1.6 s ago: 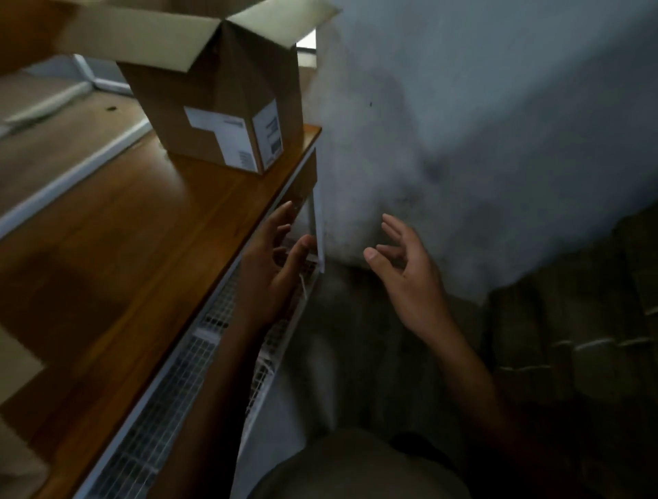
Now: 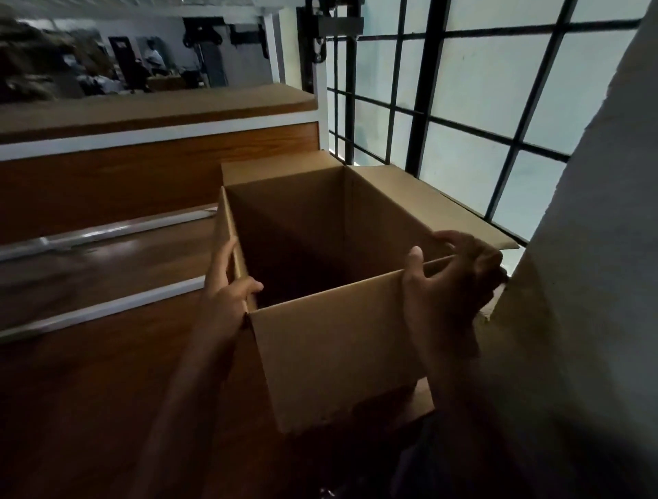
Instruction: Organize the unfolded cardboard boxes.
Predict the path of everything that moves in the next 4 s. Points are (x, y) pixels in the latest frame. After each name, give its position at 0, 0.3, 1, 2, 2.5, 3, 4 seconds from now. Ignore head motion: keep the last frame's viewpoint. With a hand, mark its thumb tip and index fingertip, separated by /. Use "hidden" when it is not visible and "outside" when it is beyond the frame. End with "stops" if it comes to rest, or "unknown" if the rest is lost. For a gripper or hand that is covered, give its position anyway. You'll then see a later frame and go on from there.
tall open cardboard box with white labels: (334, 283) (330, 282) (315, 292) hidden hidden hidden hidden
left hand: (255, 280)/(237, 233) (245, 275)/(236, 276) (312, 439)/(225, 397) unknown
right hand: (412, 248)/(434, 234) (425, 249)/(472, 238) (476, 312)/(463, 329) unknown

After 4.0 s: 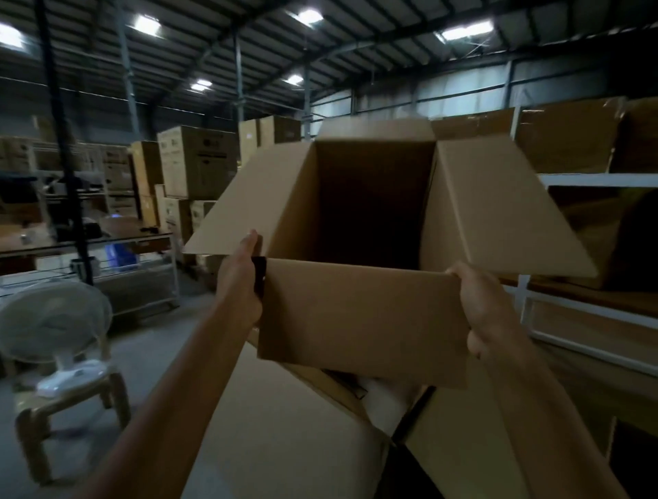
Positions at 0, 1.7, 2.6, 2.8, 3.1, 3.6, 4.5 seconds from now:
tall open cardboard box with white labels: (368, 247) (392, 332) (383, 324) (378, 320) (383, 309) stops
left hand: (258, 230)/(262, 240) (287, 296)/(286, 310) (295, 315)/(309, 308) (295, 324)/(312, 308) (267, 382)/(298, 351) outside outside
right hand: (448, 265)/(441, 279) (369, 322)/(370, 322) (301, 327)/(330, 315) (293, 337)/(321, 320) (280, 418)/(321, 381) outside outside

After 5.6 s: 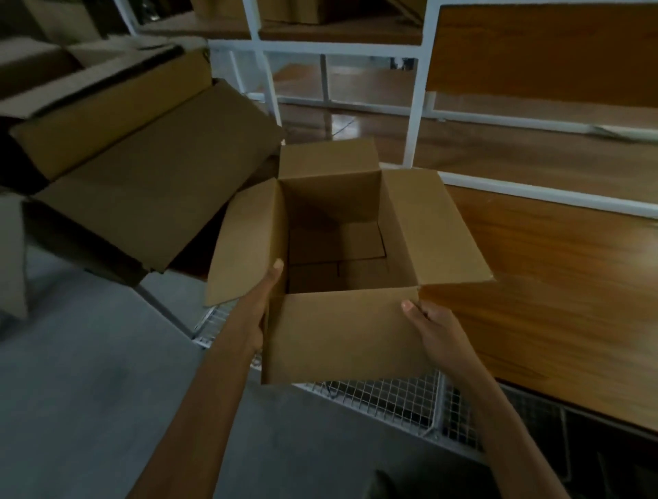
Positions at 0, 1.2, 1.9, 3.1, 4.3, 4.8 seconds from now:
small open brown cardboard box: (339, 257) outside outside outside outside outside
left hand: (280, 263)/(276, 280) outside unknown
right hand: (402, 300)/(406, 324) outside outside outside outside outside

